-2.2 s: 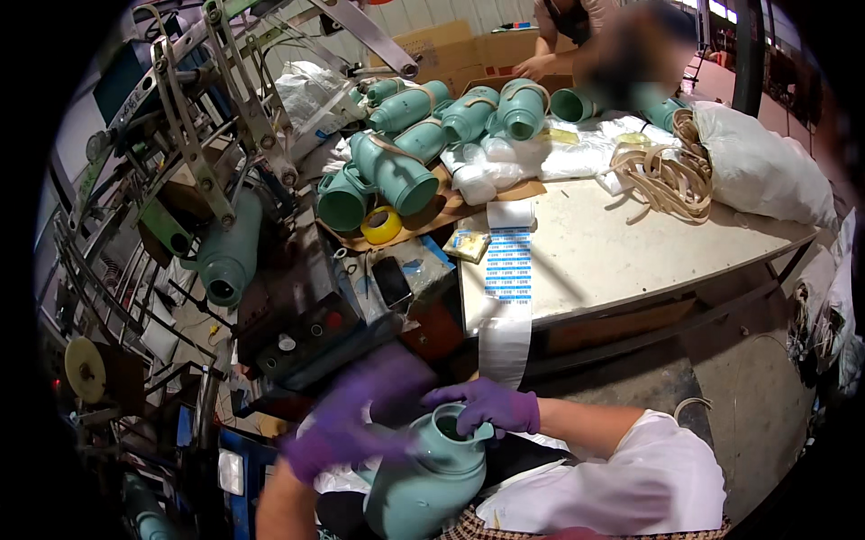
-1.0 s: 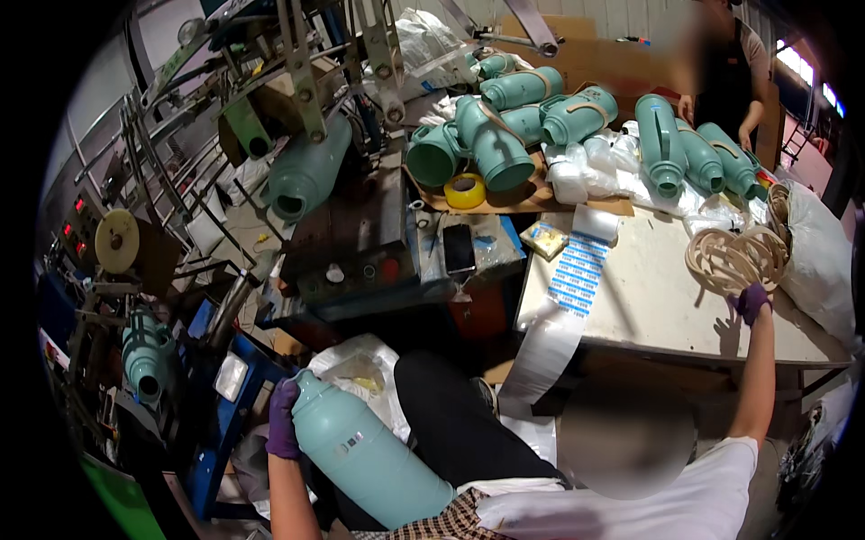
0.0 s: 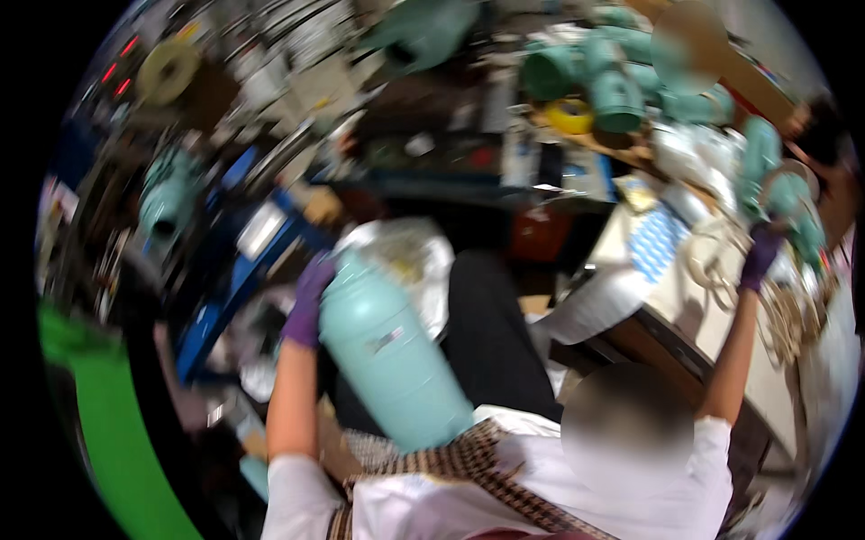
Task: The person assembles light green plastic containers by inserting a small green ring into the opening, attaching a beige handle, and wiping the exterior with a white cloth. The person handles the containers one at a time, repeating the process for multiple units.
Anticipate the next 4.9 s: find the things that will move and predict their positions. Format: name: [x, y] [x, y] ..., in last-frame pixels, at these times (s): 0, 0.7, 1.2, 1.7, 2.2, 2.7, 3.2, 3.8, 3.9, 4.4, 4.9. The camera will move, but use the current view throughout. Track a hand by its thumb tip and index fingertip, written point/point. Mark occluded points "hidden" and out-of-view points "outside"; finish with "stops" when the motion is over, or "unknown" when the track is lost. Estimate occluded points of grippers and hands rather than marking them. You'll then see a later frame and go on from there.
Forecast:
light green plastic container: [389, 354] [361, 367] [289, 387] [293, 397] [507, 338] [851, 285] hidden hidden hidden hidden [813, 269]
light green plastic container: hidden [264, 477] [264, 477] [264, 477] [264, 477] [264, 477] [264, 477] [253, 457] [244, 468] [220, 414] [276, 344]
beige plastic handle: [788, 169] [226, 255] [176, 310] [218, 281] [449, 430] hidden hidden hidden hidden hidden [835, 261]
left hand: [349, 254]/[361, 241] [332, 285]/[327, 273] [298, 264]/[331, 251] [338, 313]/[335, 276] [415, 414]/[441, 386] [469, 367]/[479, 360] [313, 451]/[316, 447] [272, 479]/[267, 487] [267, 475]/[257, 483] [342, 404]/[312, 379] [274, 362]/[232, 344]
right hand: [781, 242]/[782, 233] [386, 269]/[371, 265] [395, 269]/[365, 248] [430, 215]/[384, 229] [600, 235]/[589, 222] [802, 293]/[818, 295] [564, 251]/[558, 229] [455, 326]/[442, 319] [449, 332]/[434, 325] [360, 421]/[331, 403] [399, 395]/[369, 375]

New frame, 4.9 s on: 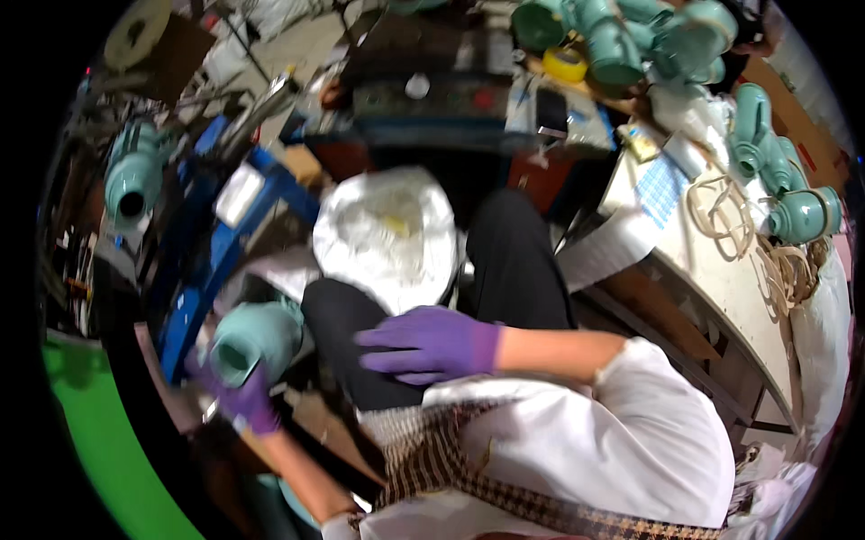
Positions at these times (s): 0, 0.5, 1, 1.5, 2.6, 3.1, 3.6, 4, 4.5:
light green plastic container: [257, 342] [285, 363] [325, 330] [272, 360] [247, 431] [260, 422] [227, 420] [174, 397] [125, 176]
light green plastic container: [135, 173] [135, 173] [135, 173] [135, 173] [135, 173] [135, 173] [135, 173] [208, 259] [430, 363]
blue and white sticker: hidden [650, 209] [541, 200] [244, 302] hidden hidden hidden hidden hidden
left hand: [256, 362]/[205, 351] [304, 387]/[236, 385] [437, 415]/[475, 411] [410, 440]/[398, 421] [340, 392]/[239, 372] [355, 386]/[299, 352] [256, 514]/[243, 500] [228, 466]/[220, 456] [128, 191]/[125, 191]
right hand: [407, 374]/[373, 358] [647, 216]/[653, 206] [552, 205]/[546, 195] [293, 233]/[300, 196] [333, 406]/[313, 404] [354, 381]/[338, 384] [161, 256]/[132, 201] [313, 226]/[286, 188] [524, 283]/[496, 257]

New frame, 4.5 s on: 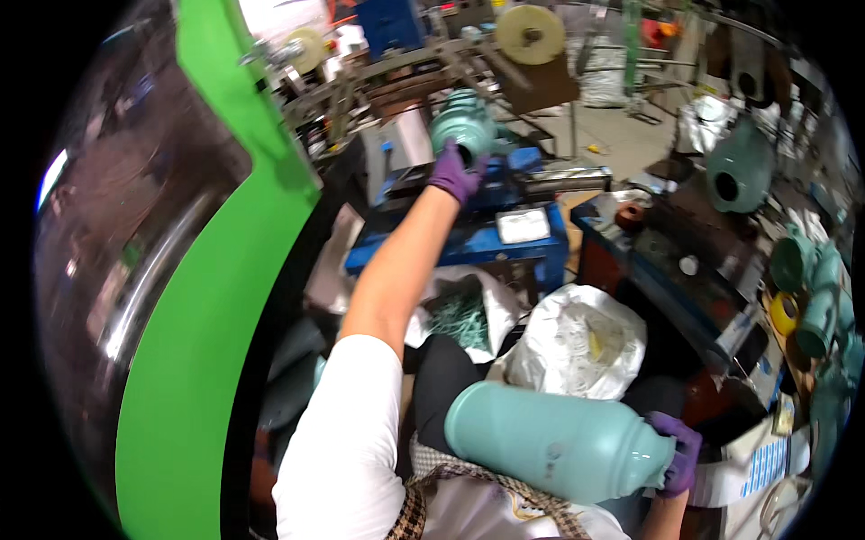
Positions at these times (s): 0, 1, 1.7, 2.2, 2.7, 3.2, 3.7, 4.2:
light green plastic container: [464, 128] [506, 151] stops
light green plastic container: [557, 443] [473, 323] [742, 209] [726, 186] [736, 177] stops
light green plastic container: [739, 166] [743, 162] [625, 470] [623, 462] [639, 456] [621, 393] [571, 398] [591, 408]
left hand: [464, 143]/[456, 138] [373, 258]/[385, 244] [712, 268]/[688, 215] [698, 227]/[677, 189] [756, 306]/[775, 249] [679, 301]/[682, 303] [609, 304]/[617, 302] [623, 312]/[639, 307]
right hand: [651, 448]/[651, 420] [722, 206]/[751, 177] [691, 514]/[702, 494] [661, 509]/[666, 507] [678, 476]/[696, 429] unknown

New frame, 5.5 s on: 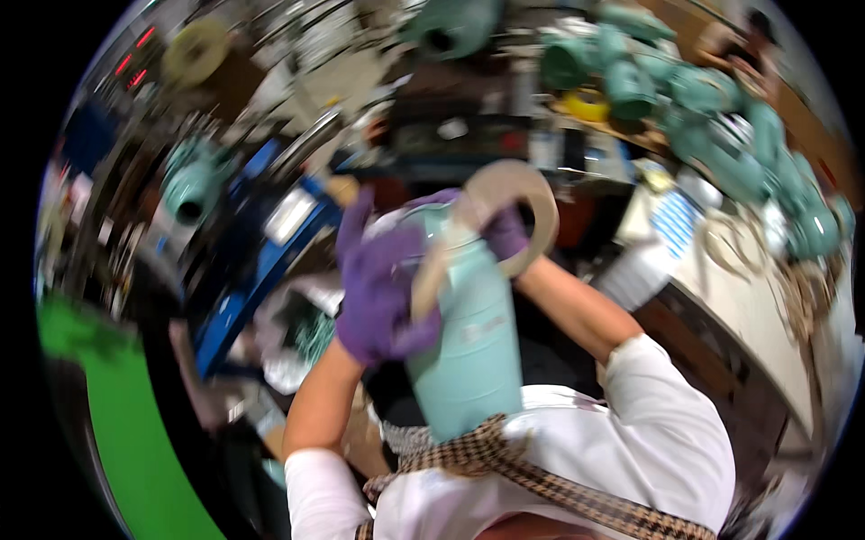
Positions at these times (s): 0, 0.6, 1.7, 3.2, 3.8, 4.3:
light green plastic container: [453, 24] [453, 24] [453, 24] [453, 24] [485, 85] [452, 251]
light green plastic container: [462, 331] [772, 147] [743, 87] stops
light green container with beige handle: [716, 159] [716, 159] [726, 286] [441, 347] [305, 199] [440, 47]
beige plastic handle: [507, 178] [790, 127] hidden hidden hidden hidden
left hand: [442, 301]/[444, 282] [455, 314]/[464, 310] [639, 346]/[669, 285] [335, 410]/[340, 372] [270, 322]/[268, 288] [452, 114]/[416, 40]
right hand: [473, 196]/[437, 198] [776, 223]/[787, 213] [760, 284]/[751, 291] [420, 217]/[423, 191] [542, 161]/[535, 110] [502, 216]/[487, 143]

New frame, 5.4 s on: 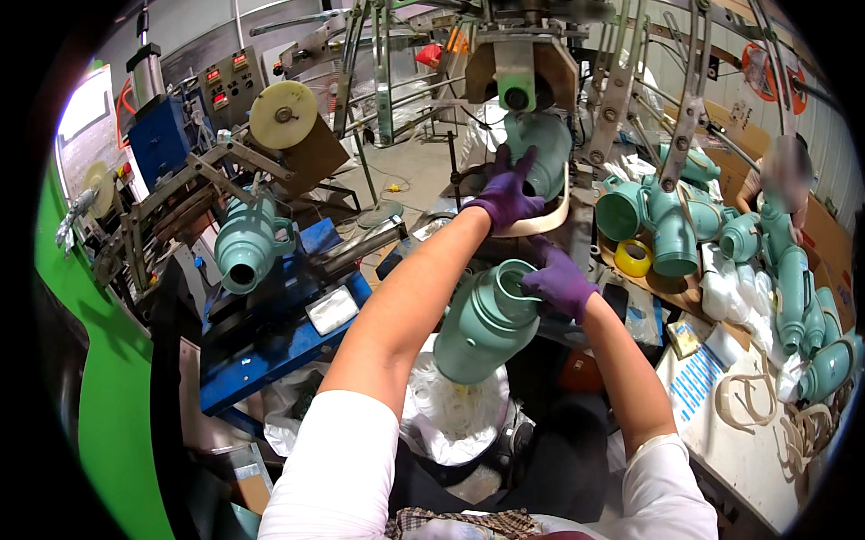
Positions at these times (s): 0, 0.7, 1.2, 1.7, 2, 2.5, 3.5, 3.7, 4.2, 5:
light green plastic container: [487, 321] [501, 343] [515, 444] [451, 446] [464, 458] [467, 457] [467, 469] [460, 473] [561, 459] hidden
light green container with beige handle: [538, 151] [528, 159] [527, 166] [527, 166] [527, 166] [527, 166] [527, 166] [527, 166] [527, 166] hidden
beige plastic handle: hidden [764, 419] [764, 419] [764, 419] [726, 410] [502, 362] [417, 368] [393, 386] outside hidden
left hand: [540, 205]/[528, 145] [506, 217]/[519, 192] [534, 392]/[557, 309] [410, 384]/[433, 359] [458, 364]/[458, 353] [437, 362]/[458, 351] [405, 402]/[436, 393] [429, 424]/[451, 415] [473, 515]/[511, 477] outside
right hand: [524, 278]/[523, 238] [517, 314]/[506, 261] [539, 414]/[520, 351] [708, 418]/[712, 395] [749, 416]/[750, 411] [587, 360]/[573, 383] [530, 377]/[489, 352] [542, 362]/[496, 349] [599, 373]/[587, 361] outside

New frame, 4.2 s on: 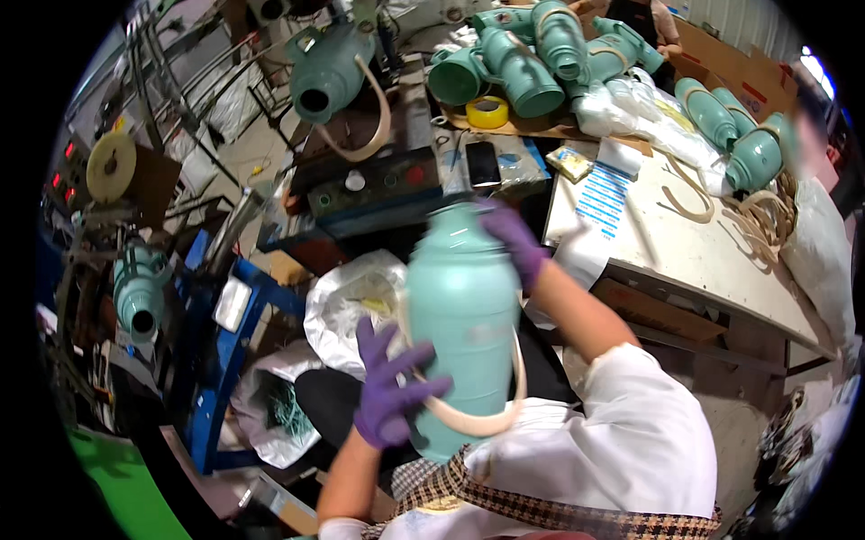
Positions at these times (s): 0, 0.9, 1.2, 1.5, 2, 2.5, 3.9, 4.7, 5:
light green plastic container: [462, 324] hidden hidden hidden hidden hidden hidden [638, 137] [638, 137]
light green plastic container: outside outside outside outside [376, 459] [349, 453] [366, 445] [327, 462] [322, 459]
left hand: [407, 424]/[434, 367] outside outside outside [371, 488]/[317, 480] [384, 453]/[337, 432] [356, 465]/[276, 460] [372, 460]/[293, 444] [377, 460]/[299, 437]
right hand: [483, 224]/[467, 218] [394, 490]/[345, 519] [322, 537]/outside outside [385, 502]/[350, 497] [395, 467]/[379, 461] [356, 477]/[338, 480] [358, 476]/[354, 473] [356, 474]/[356, 470]

